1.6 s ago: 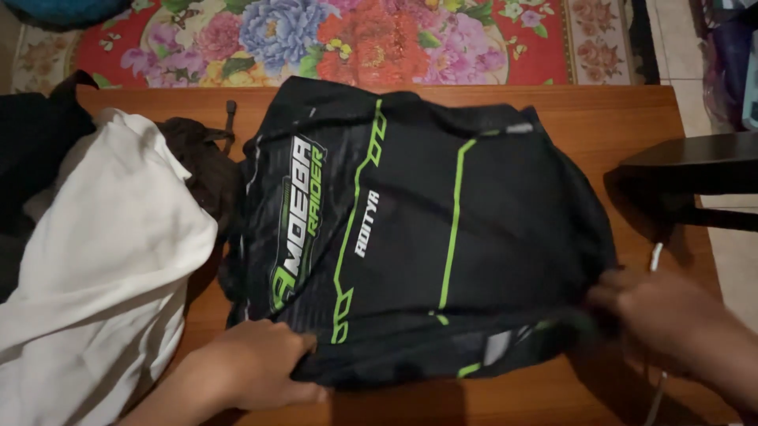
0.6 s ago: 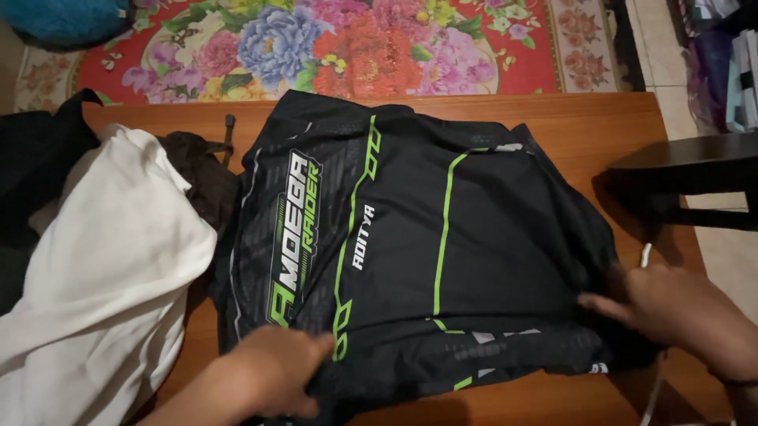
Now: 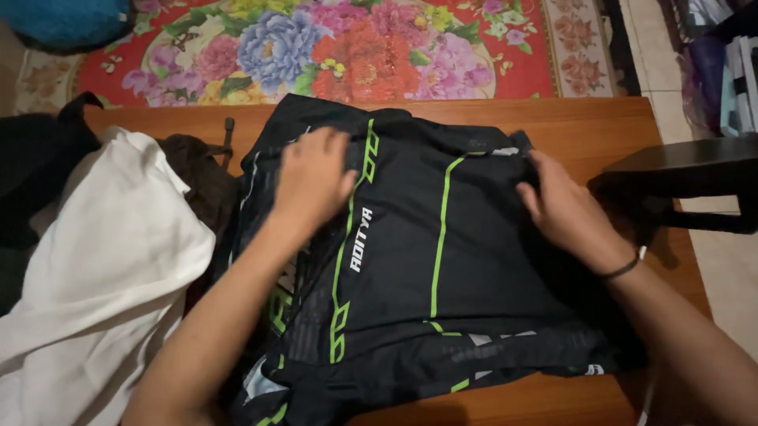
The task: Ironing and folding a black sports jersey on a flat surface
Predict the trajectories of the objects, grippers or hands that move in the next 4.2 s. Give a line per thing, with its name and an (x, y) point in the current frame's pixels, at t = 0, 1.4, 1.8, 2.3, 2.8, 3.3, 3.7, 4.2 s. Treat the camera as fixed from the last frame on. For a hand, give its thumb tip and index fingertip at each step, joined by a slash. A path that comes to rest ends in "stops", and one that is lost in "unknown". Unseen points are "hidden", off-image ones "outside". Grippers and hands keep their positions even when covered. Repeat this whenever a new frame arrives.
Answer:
black sports jersey with green lines: (420, 258) (418, 278) (412, 248) stops
black corded clothes iron: (681, 183) (681, 183) (681, 183) (681, 183) (681, 183) (681, 183) (681, 183) (664, 132)
left hand: (356, 182)/(349, 149) (295, 159)/(286, 130) (328, 175)/(297, 119) (350, 323)/(356, 307) (354, 286)/(358, 268) (325, 218)/(280, 172) (334, 213)/(304, 166) (355, 201)/(329, 156)
right hand: (522, 188)/(530, 157) (568, 152)/(569, 145) (535, 180)/(561, 120) (539, 334)/(537, 302) (525, 283)/(523, 268) (522, 226)/(545, 188) (647, 245)/(667, 277) (692, 145)/(697, 145)

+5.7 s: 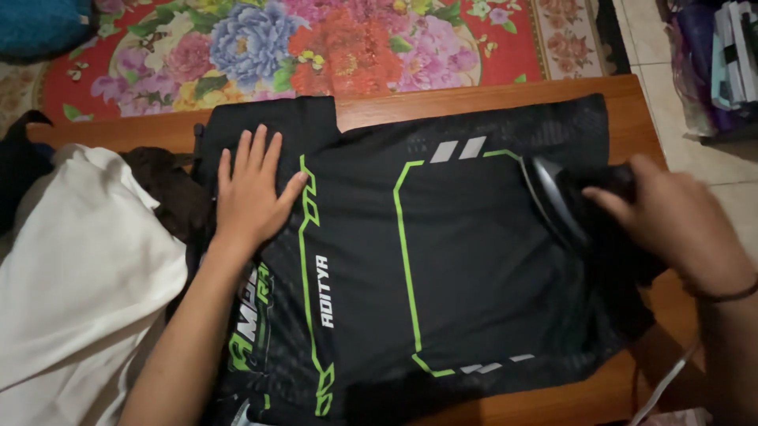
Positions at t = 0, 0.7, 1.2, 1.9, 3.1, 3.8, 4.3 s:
black corded clothes iron: (586, 215) (572, 221) (531, 259) (531, 259) (531, 259) (531, 259) (529, 251)
left hand: (304, 176)/(279, 135) (310, 185)/(280, 139) (316, 191)/(295, 150) (315, 191)/(295, 149) (320, 196)/(293, 149) (316, 183)/(275, 135) (310, 163)/(264, 128)
right hand: (593, 199)/(633, 192) (579, 215)/(595, 202) (563, 213)/(561, 217) (628, 230)/(642, 204) (624, 188)/(636, 174) (601, 119)/(615, 114) (540, 256)/(550, 232)

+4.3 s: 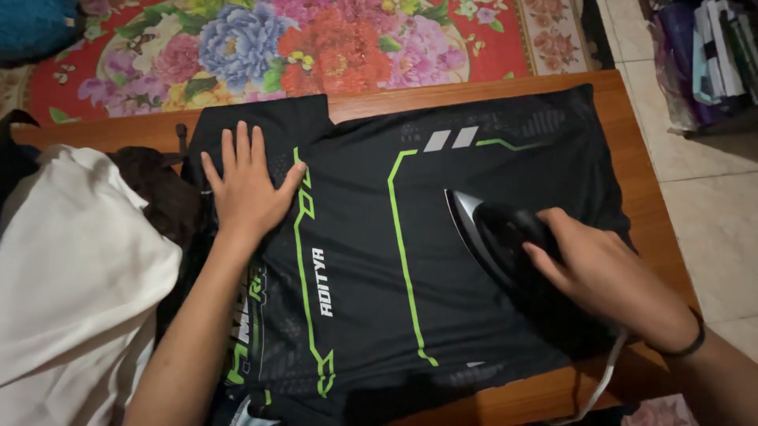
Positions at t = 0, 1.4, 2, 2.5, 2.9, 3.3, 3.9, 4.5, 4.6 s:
black corded clothes iron: (521, 251) (508, 152) (593, 128) (508, 178) (592, 120) (505, 165) (493, 167) (564, 119) (539, 124)
left hand: (303, 164)/(257, 129) (322, 180)/(286, 132) (312, 179)/(280, 127) (313, 184)/(289, 138) (314, 184)/(288, 137) (316, 183)/(291, 137) stops
right hand: (531, 255)/(541, 231) (484, 146)/(530, 128) (583, 111)/(635, 116) (498, 176)/(542, 159) (583, 96)/(634, 105) (495, 166)/(538, 150) (480, 160)/(528, 147) (552, 107)/(595, 97) (529, 116)/(570, 98)

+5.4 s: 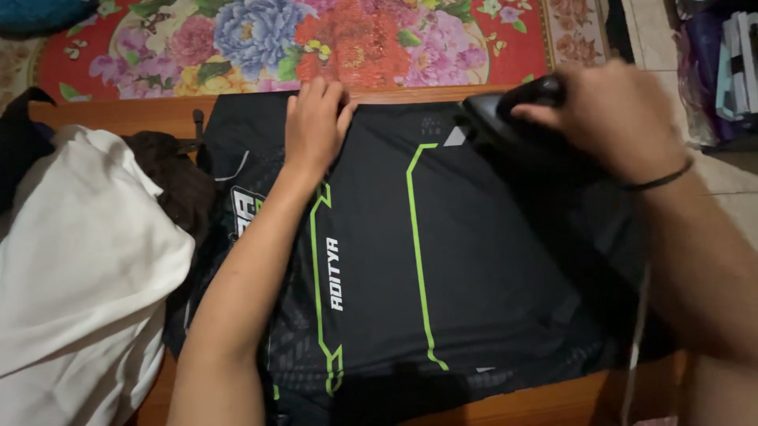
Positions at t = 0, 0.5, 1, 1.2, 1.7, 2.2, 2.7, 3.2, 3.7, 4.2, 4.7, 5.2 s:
black corded clothes iron: (527, 133) (477, 110) (463, 102) (485, 105) (426, 175) (430, 125) (537, 144) (582, 190) (537, 164) (604, 137) (470, 238) (491, 174)
left hand: (353, 106)/(340, 102) (358, 127)/(355, 106) (370, 139)/(353, 100) (370, 149)/(349, 100) (360, 155)/(347, 104) (350, 140)/(343, 99) (354, 143)/(344, 99) (349, 147)/(342, 107) (356, 158)/(340, 112) (360, 159)/(344, 115) stops
right hand: (515, 116)/(558, 89) (466, 105)/(503, 68) (444, 92)/(483, 68) (467, 90)/(504, 68) (421, 165)/(447, 146) (415, 109)/(454, 94) (525, 121)/(565, 118) (577, 174)/(623, 178) (529, 144)/(576, 141) (605, 130)/(649, 133) (469, 238)/(503, 222) (487, 161)/(525, 150)

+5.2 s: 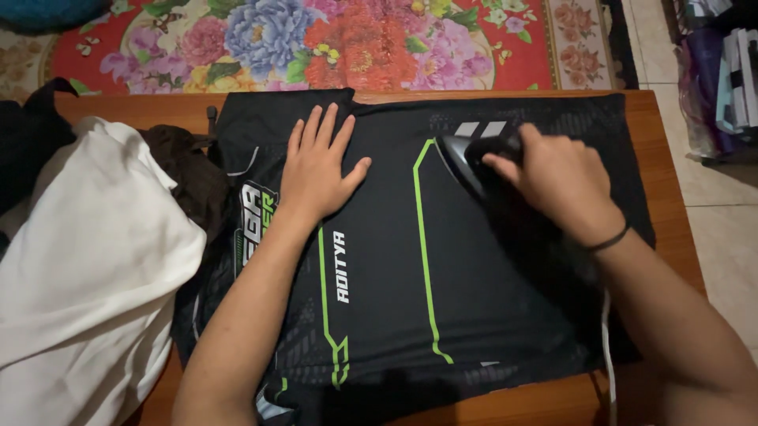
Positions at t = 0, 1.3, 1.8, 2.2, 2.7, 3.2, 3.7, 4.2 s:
black corded clothes iron: (495, 175) (489, 170) (484, 207) (500, 174) (497, 202) (509, 192) (537, 179) (534, 199)
right hand: (491, 162)/(529, 153) (487, 165)/(519, 151) (483, 202)/(514, 184) (498, 167)/(534, 158) (493, 194)/(531, 182) (500, 185)/(544, 176) (534, 166)/(578, 162) (531, 195)/(570, 184)

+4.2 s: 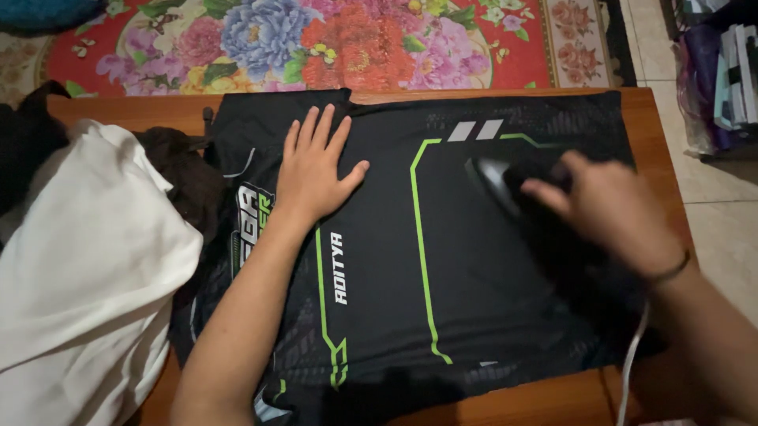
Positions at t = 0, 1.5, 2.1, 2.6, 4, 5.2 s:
black corded clothes iron: (531, 199) (465, 188) (451, 268) (512, 154) (489, 243) (437, 286)
right hand: (527, 194)/(566, 183) (456, 184)/(489, 160) (448, 279)/(467, 253) (499, 137)/(540, 128) (482, 246)/(515, 225) (434, 304)/(456, 278)

